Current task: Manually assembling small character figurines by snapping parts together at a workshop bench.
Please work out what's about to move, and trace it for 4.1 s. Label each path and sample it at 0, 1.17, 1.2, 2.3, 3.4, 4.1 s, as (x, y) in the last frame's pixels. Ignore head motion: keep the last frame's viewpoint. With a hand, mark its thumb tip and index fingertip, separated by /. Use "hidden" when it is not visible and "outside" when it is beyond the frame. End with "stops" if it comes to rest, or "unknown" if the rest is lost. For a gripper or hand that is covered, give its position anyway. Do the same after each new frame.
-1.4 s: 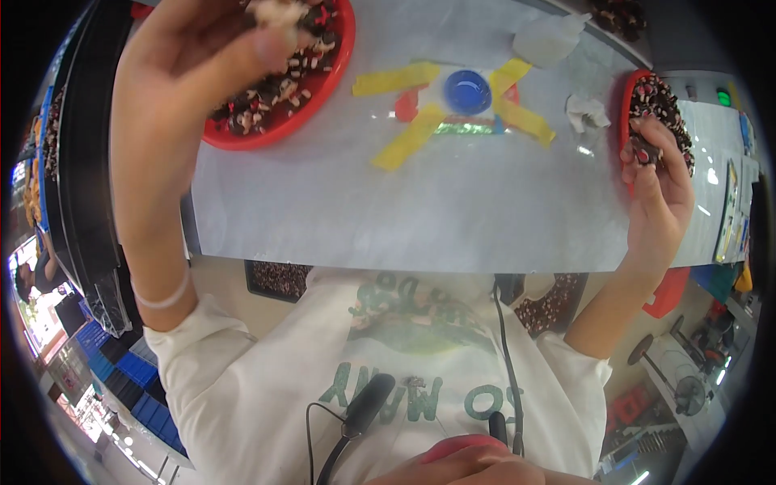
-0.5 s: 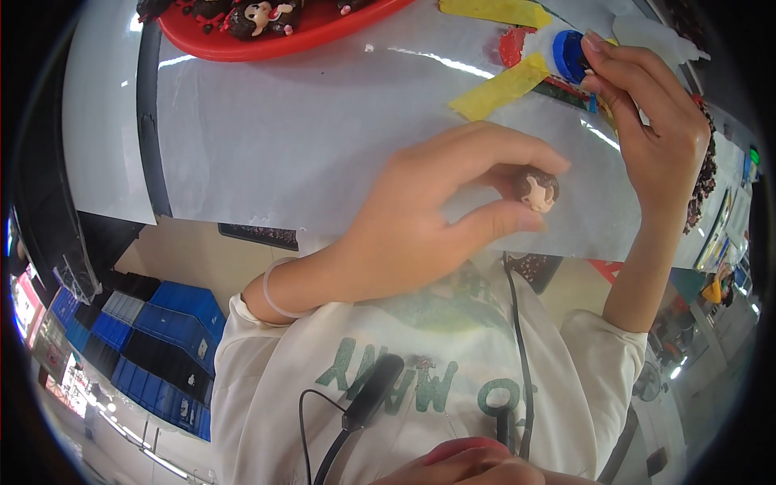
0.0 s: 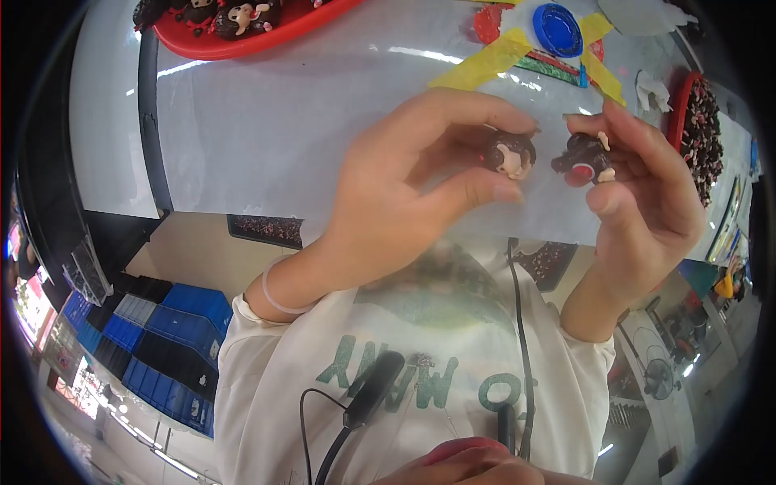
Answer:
brown figurine body with red bib: (584, 159) (537, 157) (531, 158) hidden hidden hidden
left hand: (517, 198)/(513, 113) (532, 217)/(506, 114) (535, 219)/(508, 111) unknown
right hand: (589, 188)/(605, 106) (501, 182)/(547, 123) (501, 176)/(542, 124) (701, 154)/(703, 136) (702, 156)/(706, 150) (699, 150)/(702, 139)

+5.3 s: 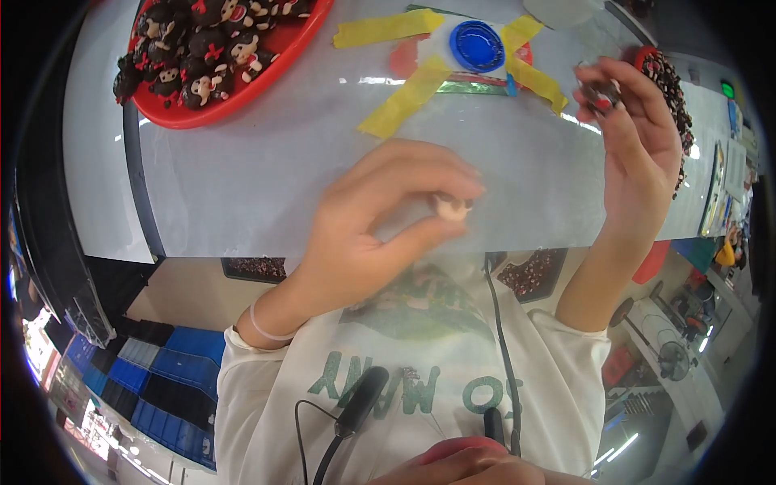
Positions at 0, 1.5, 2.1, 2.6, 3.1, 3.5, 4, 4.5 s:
brown figurine head with peach face: (451, 204) (444, 183) (427, 202) (433, 177) (201, 81) hidden hidden hidden
brown figurine body with red bib: (600, 96) (516, 178) (463, 195) (455, 176) (237, 90) hidden hidden hidden
left hand: (448, 229)/(458, 187) (456, 233)/(442, 145) (444, 259)/(429, 166) (447, 220)/(433, 144) (284, 110)/(237, 16) outside outside outside
right hand: (618, 108)/(599, 56) (515, 207)/(535, 131) (439, 239)/(468, 176) (450, 183)/(448, 142) (502, 181)/(497, 153) (510, 177)/(498, 152) (617, 174)/(628, 150) (675, 158)/(681, 135)

